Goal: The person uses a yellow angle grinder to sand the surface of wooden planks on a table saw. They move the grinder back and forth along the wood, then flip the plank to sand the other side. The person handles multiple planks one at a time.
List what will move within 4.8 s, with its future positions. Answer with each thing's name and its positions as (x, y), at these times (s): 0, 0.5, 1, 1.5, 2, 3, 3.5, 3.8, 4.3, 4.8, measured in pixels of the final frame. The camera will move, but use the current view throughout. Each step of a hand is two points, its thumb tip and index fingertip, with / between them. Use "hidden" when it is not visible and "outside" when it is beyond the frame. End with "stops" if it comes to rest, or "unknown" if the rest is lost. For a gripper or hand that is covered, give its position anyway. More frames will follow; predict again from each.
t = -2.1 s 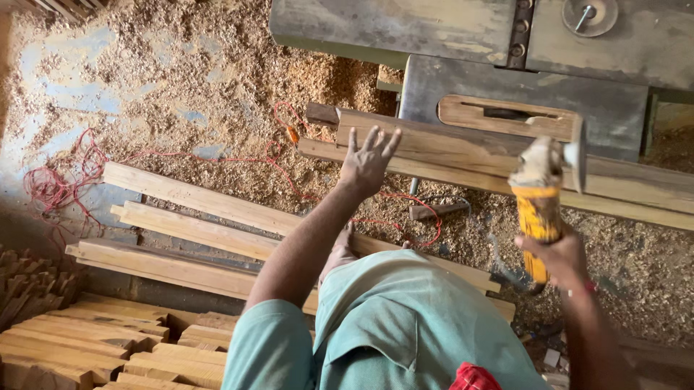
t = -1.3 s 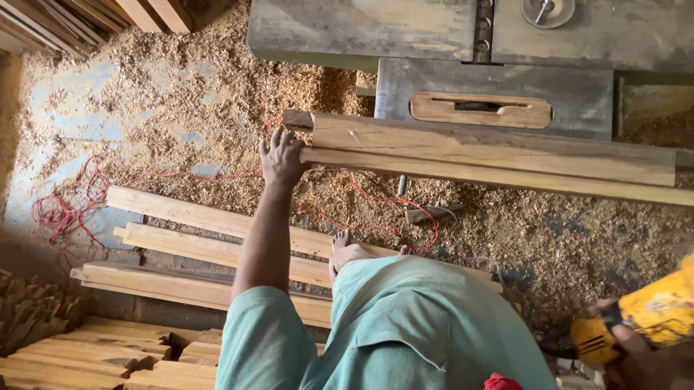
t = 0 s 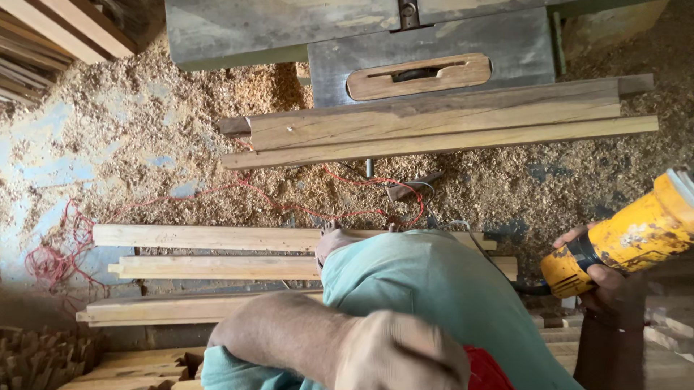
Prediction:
yellow angle grinder: (634, 235) (614, 246) (620, 296) (627, 316) (530, 192) (356, 171) (347, 172) (323, 169) (383, 161) (288, 155)
long wooden plank with dark edge and notched ends: (436, 124) (436, 124) (431, 137) (444, 119) (427, 130) stops
left hand: outside (440, 214)/(432, 168) (430, 174)/(435, 103) (468, 190)/(467, 124) (491, 241)/(481, 185) (377, 181)/(373, 172) (363, 182)/(362, 172) (340, 177)/(343, 169) (397, 169)/(396, 159) (296, 162)/(303, 155)
right hand: (589, 272)/(590, 238) (579, 281)/(580, 247) (584, 323)/(571, 288) (566, 337)/(589, 300) (501, 224)/(530, 158) (353, 209)/(355, 162) (343, 212)/(347, 166) (329, 209)/(338, 161) (375, 198)/(382, 156) (309, 197)/(313, 145)

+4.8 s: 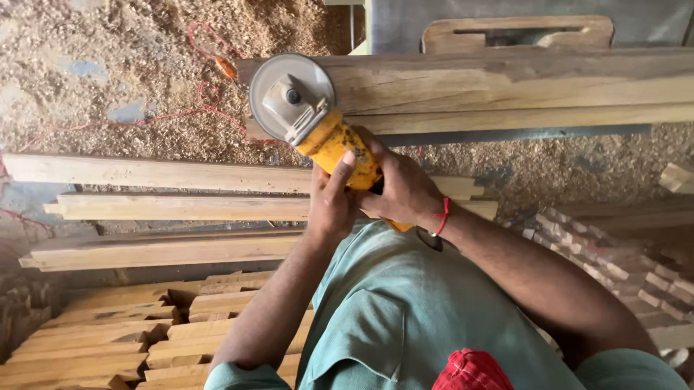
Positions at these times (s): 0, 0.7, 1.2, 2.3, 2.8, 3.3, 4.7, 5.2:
yellow angle grinder: (329, 143) (621, 129) outside (359, 155) (364, 133) (559, 141) outside (602, 125)
left hand: (346, 160)/(348, 140) (644, 143)/(631, 132) outside/(693, 133) (376, 157)/(368, 142) (388, 146)/(390, 136) (588, 161)/(572, 145) outside (622, 142)/(605, 133)
right hand: (358, 199)/(360, 128) (610, 176)/(648, 124) outside (374, 185)/(369, 135) (383, 173)/(389, 120) (561, 182)/(579, 142) outside (595, 166)/(631, 127)

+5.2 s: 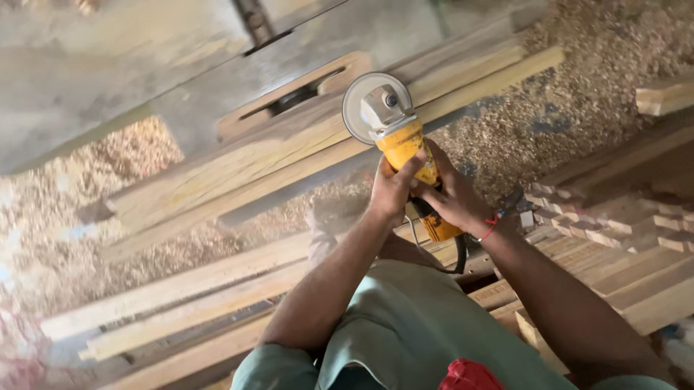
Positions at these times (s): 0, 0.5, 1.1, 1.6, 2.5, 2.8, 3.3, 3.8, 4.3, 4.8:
yellow angle grinder: (401, 146) (245, 215) (142, 271) (395, 157) (556, 112) (477, 124) (492, 126) (459, 127) (338, 173) (208, 235)
left hand: (420, 157)/(415, 149) (254, 221)/(259, 208) (152, 275)/(160, 256) (416, 166)/(408, 154) (576, 124)/(559, 116) (493, 136)/(488, 125) (511, 136)/(506, 121) (476, 137)/(471, 129) (353, 178)/(349, 167) (219, 236)/(224, 222)
right hand: (413, 185)/(427, 137) (273, 244)/(265, 196) (169, 296)/(157, 244) (402, 191)/(411, 145) (559, 136)/(564, 110) (490, 161)/(504, 119) (501, 158)/(526, 117) (465, 166)/(490, 124) (354, 208)/(357, 161) (230, 263)/(215, 220)

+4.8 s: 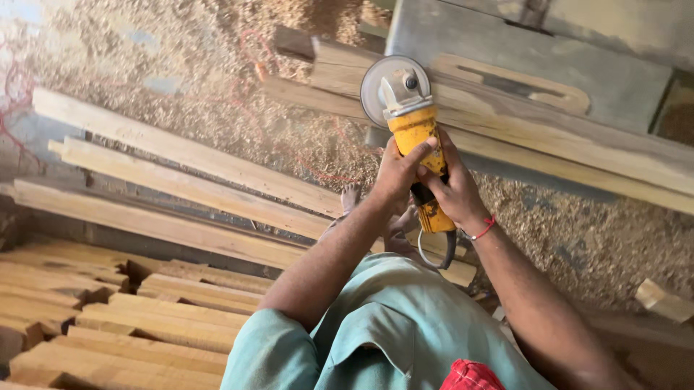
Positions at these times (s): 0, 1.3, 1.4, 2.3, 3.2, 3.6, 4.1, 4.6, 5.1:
yellow angle grinder: (414, 133) outside outside (555, 186) (375, 140) (605, 212) outside outside (663, 293)
left hand: (431, 142)/(426, 133) outside outside (580, 201)/(570, 185) (390, 151)/(391, 139) (629, 232)/(611, 210) outside (507, 179)/(528, 101) (395, 151)/(367, 80)
right hand: (419, 170)/(436, 126) outside outside (558, 220)/(581, 186) (389, 178)/(403, 135) (603, 250)/(633, 218) outside (672, 348)/outside (621, 323)/(647, 309)

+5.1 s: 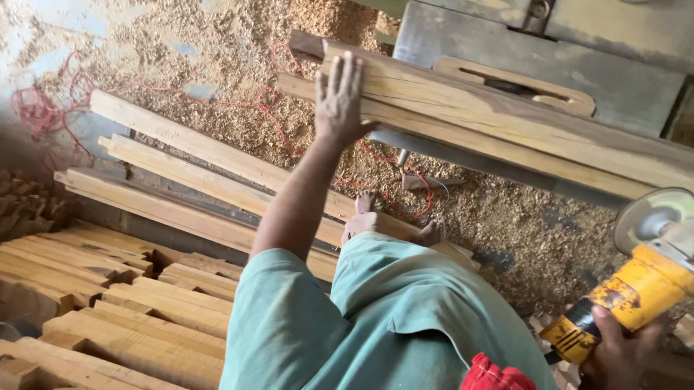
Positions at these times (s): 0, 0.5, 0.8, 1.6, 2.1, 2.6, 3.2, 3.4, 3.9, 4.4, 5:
yellow angle grinder: (640, 284) (481, 192) (367, 154) (266, 121) (341, 134) (445, 176) (445, 193) (371, 154) (253, 120) (294, 122) (361, 129)
left hand: (382, 129)/(357, 58) (439, 215)/(427, 197) (383, 167)/(386, 157) (281, 127)/(284, 119) (358, 147)/(351, 133) (467, 196)/(457, 176) (465, 206)/(455, 187) (387, 168)/(379, 151) (268, 132)/(277, 122) (305, 134)/(307, 123) (379, 150)/(376, 134)
right hand: (597, 313)/(625, 301) (464, 230)/(492, 183) (372, 201)/(380, 138) (280, 165)/(287, 104) (349, 184)/(365, 120) (445, 225)/(475, 167) (440, 237)/(468, 178) (375, 203)/(391, 140) (266, 167)/(271, 103) (302, 164)/(312, 108) (369, 179)/(390, 122)

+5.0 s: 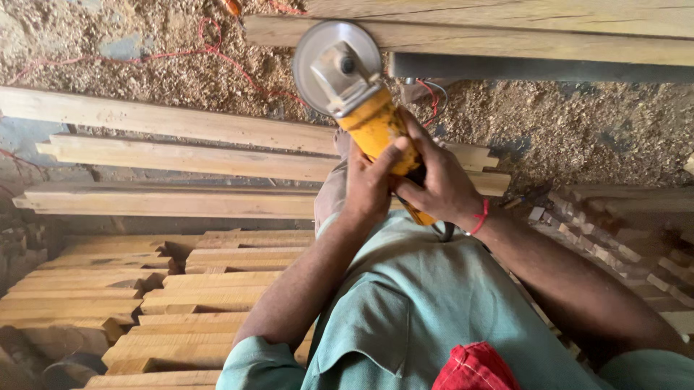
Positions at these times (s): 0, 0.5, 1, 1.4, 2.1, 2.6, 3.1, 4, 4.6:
yellow angle grinder: (370, 122) (510, 138) (693, 167) outside (650, 155) (455, 128) (264, 117) (328, 132) (272, 136)
left hand: (400, 146)/(388, 122) (541, 158)/(520, 132) outside/(681, 167) outside (688, 180)/(659, 155) (483, 147)/(467, 120) (290, 132)/(294, 115) (357, 152)/(347, 129) (295, 150)/(295, 134)
right hand: (395, 182)/(405, 106) (524, 192)/(549, 126) (693, 219)/outside outside (650, 203)/(680, 154) (472, 182)/(493, 109) (302, 173)/(291, 99) (346, 198)/(359, 118) (294, 196)/(293, 123)

